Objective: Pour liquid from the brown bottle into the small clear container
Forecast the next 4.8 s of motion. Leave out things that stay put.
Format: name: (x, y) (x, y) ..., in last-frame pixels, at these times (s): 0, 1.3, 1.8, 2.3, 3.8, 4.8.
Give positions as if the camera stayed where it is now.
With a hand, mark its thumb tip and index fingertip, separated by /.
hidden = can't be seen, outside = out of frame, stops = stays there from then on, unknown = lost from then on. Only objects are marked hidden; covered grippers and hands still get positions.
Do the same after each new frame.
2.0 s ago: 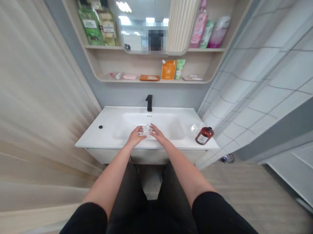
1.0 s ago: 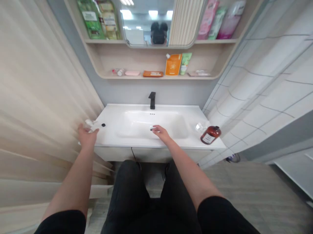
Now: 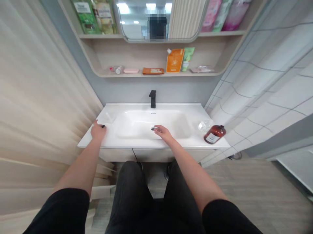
small clear plastic bottle: (202, 126) (202, 126) (181, 131) (154, 138) (158, 135) (156, 134)
white pump cap: (209, 123) hidden hidden (160, 131) (157, 131) (156, 130)

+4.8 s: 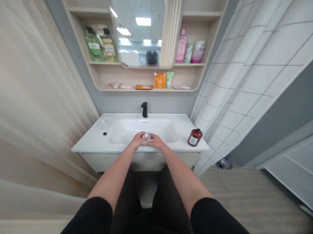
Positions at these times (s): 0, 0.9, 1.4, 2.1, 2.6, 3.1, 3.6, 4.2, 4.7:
white pump cap: (146, 135) (147, 135) (147, 134) (147, 134) (146, 135) (143, 131) (143, 128) (125, 130) (110, 134)
left hand: (150, 139)/(147, 135) (150, 139)/(147, 135) (150, 139)/(147, 135) (150, 138)/(147, 134) (149, 138)/(148, 135) (147, 132)/(146, 131) (146, 129)/(145, 129) (129, 129)/(127, 127) unknown

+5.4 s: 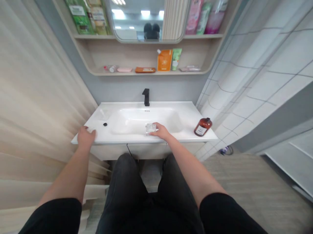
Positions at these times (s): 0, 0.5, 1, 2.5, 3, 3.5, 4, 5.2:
small clear plastic bottle: (151, 128) (151, 128) (151, 128) (143, 122) (143, 122) (144, 124) hidden (143, 123)
brown bottle with white label: (203, 127) (203, 127) (203, 127) (179, 118) (157, 123) (155, 124) stops
left hand: (95, 131)/(89, 129) (135, 129)/(134, 119) (150, 135)/(150, 125) (147, 128)/(141, 120) (146, 127)/(141, 119) (146, 129)/(143, 119) unknown
right hand: (148, 135)/(151, 126) (149, 134)/(152, 125) (148, 135)/(151, 126) (173, 122)/(179, 115) (154, 128)/(157, 120) (154, 131)/(154, 122) stops

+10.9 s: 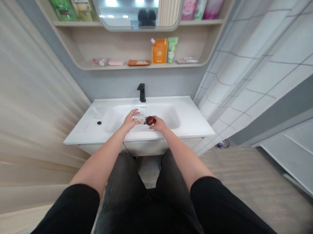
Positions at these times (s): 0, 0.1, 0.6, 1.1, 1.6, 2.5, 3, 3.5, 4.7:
small clear plastic bottle: (139, 118) (139, 118) (139, 116) (141, 114) (143, 111) (148, 108) (152, 106) (154, 105) (156, 105)
brown bottle with white label: (151, 121) (151, 121) (151, 120) (151, 120) (152, 119) (154, 118) stops
left hand: (142, 123)/(139, 110) (142, 122)/(139, 110) (142, 121)/(140, 109) (144, 120)/(142, 107) (144, 118)/(143, 106) (147, 114)/(148, 101) (150, 113)/(153, 100) (151, 111)/(156, 100) (155, 113)/(160, 100)
right hand: (150, 128)/(150, 118) (150, 128)/(150, 118) (150, 127)/(151, 118) (149, 127)/(152, 117) (149, 126)/(152, 116) (150, 123)/(154, 114) stops

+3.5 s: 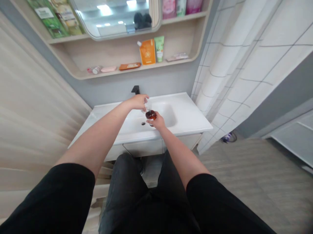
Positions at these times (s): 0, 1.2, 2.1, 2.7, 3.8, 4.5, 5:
small clear plastic bottle: (148, 105) (149, 105) (149, 105) (149, 105) (150, 105) (132, 118) (130, 123)
left hand: (145, 112)/(149, 100) (149, 113)/(153, 99) (149, 112)/(154, 99) (150, 112)/(154, 100) (150, 109)/(151, 99) (134, 118)/(129, 116) (132, 124)/(129, 119)

